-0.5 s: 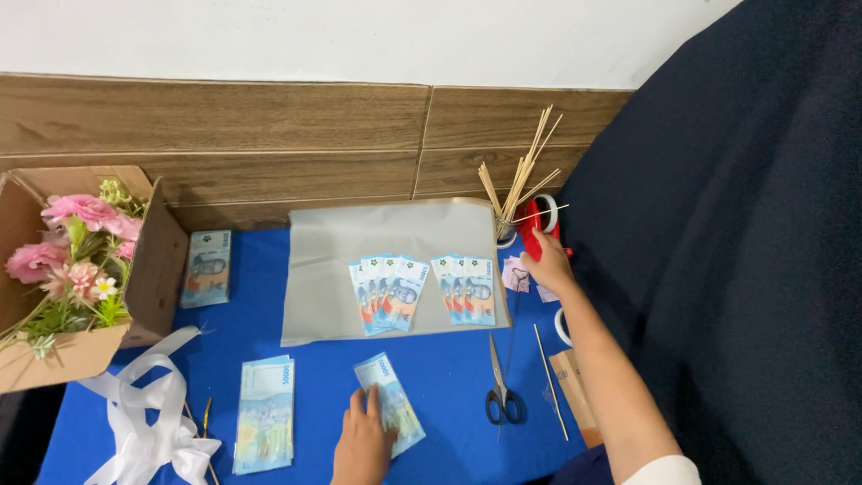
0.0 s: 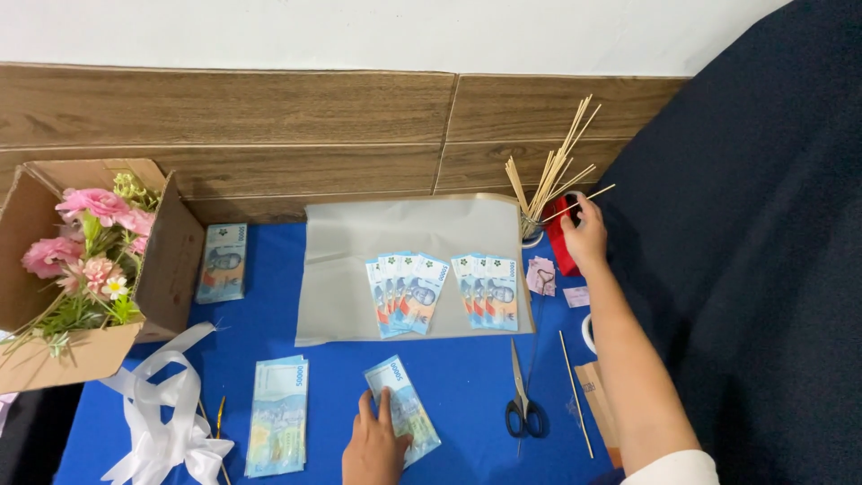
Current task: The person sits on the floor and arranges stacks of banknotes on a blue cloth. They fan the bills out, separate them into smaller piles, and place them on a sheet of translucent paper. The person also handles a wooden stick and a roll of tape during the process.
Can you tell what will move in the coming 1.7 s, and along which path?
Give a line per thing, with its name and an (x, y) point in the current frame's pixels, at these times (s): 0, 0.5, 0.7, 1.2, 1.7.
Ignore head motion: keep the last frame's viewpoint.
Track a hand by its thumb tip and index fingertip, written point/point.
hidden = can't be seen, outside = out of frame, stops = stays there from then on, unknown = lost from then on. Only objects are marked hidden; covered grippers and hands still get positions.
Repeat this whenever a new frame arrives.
thin wooden stick: (575, 205) (560, 201) (555, 205) (665, 151) outside
left hand: (411, 440)/(384, 390) (413, 441)/(385, 391) (413, 441)/(387, 389) (411, 434)/(382, 384) (394, 469)/(357, 424)
right hand: (564, 218)/(576, 196) (567, 174)/(570, 166) (558, 161)/(561, 163) (668, 145)/(668, 145) (505, 409)/(491, 386)

